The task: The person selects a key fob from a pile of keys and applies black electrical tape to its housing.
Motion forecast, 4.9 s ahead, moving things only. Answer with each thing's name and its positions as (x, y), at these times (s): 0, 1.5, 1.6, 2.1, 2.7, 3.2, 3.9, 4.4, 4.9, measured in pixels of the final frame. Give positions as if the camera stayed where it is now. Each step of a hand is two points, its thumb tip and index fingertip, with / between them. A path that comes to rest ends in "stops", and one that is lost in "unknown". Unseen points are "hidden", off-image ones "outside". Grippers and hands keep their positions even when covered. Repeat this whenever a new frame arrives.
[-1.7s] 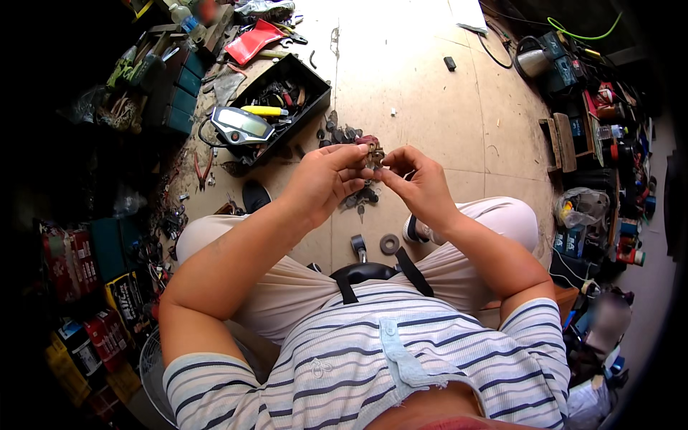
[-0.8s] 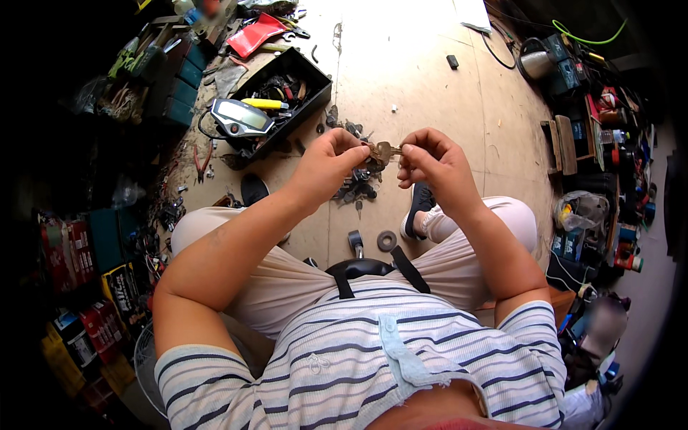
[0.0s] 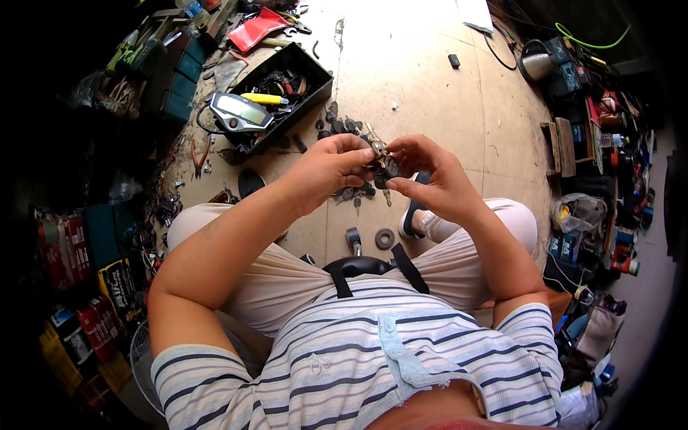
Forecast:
right hand: (394, 184)/(392, 155) (406, 152)/(396, 145) (404, 153)/(395, 145) (405, 154)/(391, 149) (404, 155)/(394, 151) (399, 168)/(393, 153) (412, 179)/(400, 168) (395, 177)/(399, 158) (392, 175)/(394, 156)

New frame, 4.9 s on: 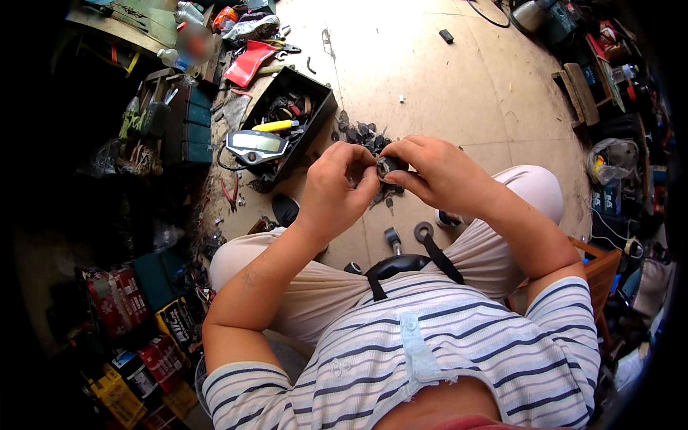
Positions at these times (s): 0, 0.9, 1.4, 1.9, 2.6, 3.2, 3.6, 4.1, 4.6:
bunch of keys with red tag: (383, 168) (383, 193) (390, 196) (392, 196) (387, 187) (388, 193) (388, 192) (379, 196) (379, 195)
left hand: (371, 171)/(368, 163) (372, 195)/(374, 185) (379, 203)/(385, 190) (380, 198)/(383, 187) (389, 194)/(390, 175) (386, 189)/(393, 182) (388, 196)/(389, 182) (384, 199)/(383, 191) (382, 205)/(380, 190)
right hand: (393, 178)/(393, 158) (395, 203)/(394, 186) (398, 202)/(407, 196) (399, 194)/(406, 192) (400, 158)/(407, 191) (401, 155)/(405, 190) (402, 158)/(406, 188) (397, 179)/(391, 176) (400, 192)/(396, 188)

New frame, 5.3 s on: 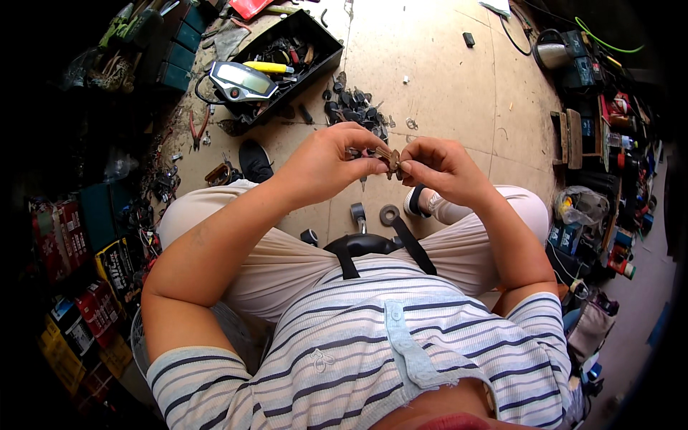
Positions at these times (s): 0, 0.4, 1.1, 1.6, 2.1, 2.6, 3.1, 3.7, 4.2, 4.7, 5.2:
bunch of keys with red tag: (389, 162) (388, 169) (397, 163) (388, 158) (396, 154) (389, 144) (392, 152) (397, 151) (390, 151) (387, 152) (381, 148)
left hand: (380, 166)/(384, 154) (384, 163)/(388, 157) (379, 168)/(381, 159) (376, 160)/(377, 155) (378, 163)/(380, 157) (378, 145)/(367, 145) (386, 145)/(392, 136) (392, 153)/(394, 132) (385, 149)/(382, 148) (388, 150)/(386, 147) (382, 154)/(378, 147)
right hand: (406, 166)/(403, 167) (410, 159)/(405, 163) (412, 152)/(407, 159) (401, 155)/(397, 162) (410, 147)/(401, 152) (398, 150)/(398, 151) (406, 155)/(405, 154) (412, 150)/(406, 149) (400, 161)/(399, 156) (406, 163)/(404, 155) (398, 160)/(399, 159)

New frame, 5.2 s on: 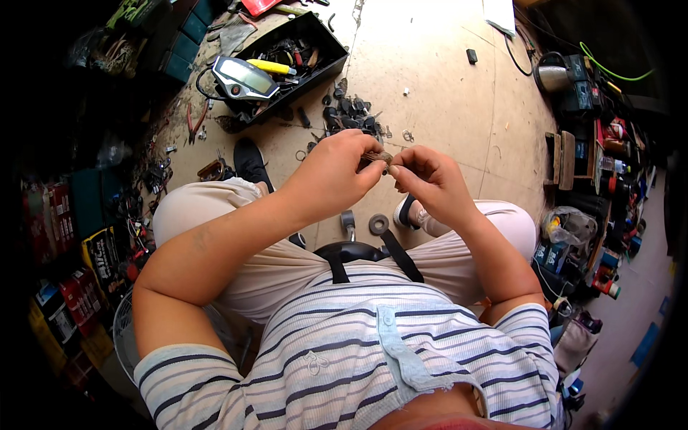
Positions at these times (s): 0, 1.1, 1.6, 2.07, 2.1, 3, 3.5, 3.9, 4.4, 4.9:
bunch of keys with red tag: (380, 160) (396, 158) (395, 161) (398, 149) (396, 149) (399, 130) (407, 137) (402, 135) (402, 139) (396, 144)
single black-headed key: hidden hidden hidden hidden hidden (427, 148) (430, 133) (422, 130) stops
left hand: (380, 166)/(376, 158) (391, 157)/(391, 161) (395, 166)/(397, 150) (377, 147)/(381, 135) (376, 146)/(380, 135) (395, 143)/(396, 117) (404, 137)/(408, 130) (403, 138)/(401, 126) (396, 142)/(400, 134) (396, 134)/(397, 123)
right hand: (395, 173)/(395, 172) (411, 148)/(410, 152) (412, 148)/(408, 156) (417, 166)/(409, 136) (416, 168)/(407, 136) (423, 155)/(424, 144) (439, 139)/(432, 140) (429, 140)/(427, 141) stops

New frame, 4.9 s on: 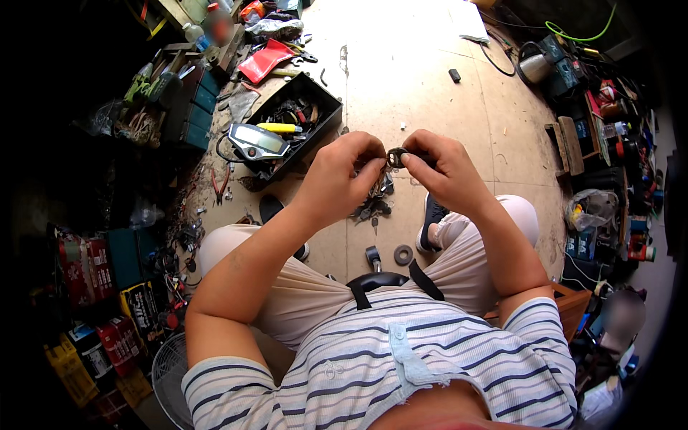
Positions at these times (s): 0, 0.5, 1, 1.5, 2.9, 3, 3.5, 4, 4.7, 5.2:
bunch of keys with red tag: (382, 171) (377, 174) (388, 178) (387, 180) (392, 166) (390, 167) (389, 166) (392, 166) (380, 200) (392, 298)
single black-headed key: (398, 158) (398, 164) (397, 181) (399, 189) (402, 167) (403, 162) (396, 161) (400, 157) (396, 195) (400, 272)
left hand: (379, 163)/(378, 153) (376, 162)/(380, 156) (378, 187)/(384, 178) (381, 176)/(380, 169) (386, 179)/(381, 167) (383, 180)/(379, 166) (376, 171)/(373, 161) (383, 166)/(382, 161) (386, 212)/(379, 196) (388, 291)/(370, 273)
right hand: (406, 160)/(409, 161) (407, 160)/(406, 170) (402, 173)/(407, 185) (399, 174)/(402, 187) (403, 167)/(402, 186) (403, 164)/(401, 182) (399, 164)/(398, 173) (406, 155)/(402, 174) (393, 201)/(392, 208) (401, 279)/(415, 277)

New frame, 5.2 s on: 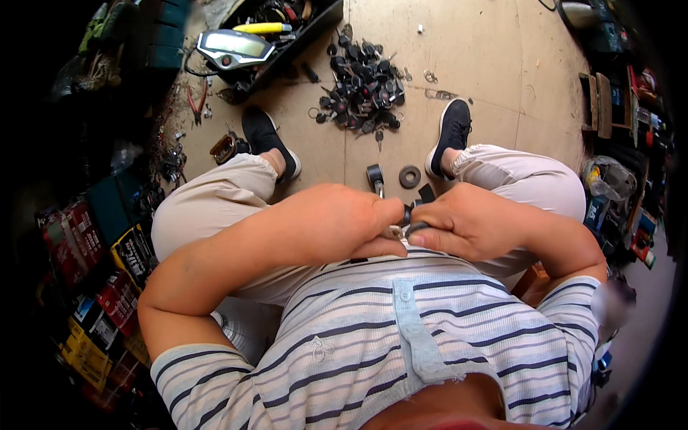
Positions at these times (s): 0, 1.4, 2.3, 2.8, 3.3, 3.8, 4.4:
bunch of keys with red tag: (396, 231) (368, 121) stops
single black-headed key: (416, 228) (404, 117) (243, 189) (244, 147) (250, 149) hidden hidden
left hand: (398, 255)/(375, 225) (396, 111)/(401, 103) (240, 191)/(240, 189) (246, 155)/(244, 154) (252, 159)/(249, 159) (255, 75)/(254, 75) (295, 34)/(295, 33)
right hand: (418, 241)/(434, 236) (413, 113)/(411, 125) (474, 116)/(465, 121) (489, 117)/(481, 122) (467, 117)/(460, 122) (452, 126)/(440, 115) (454, 74)/(456, 78)

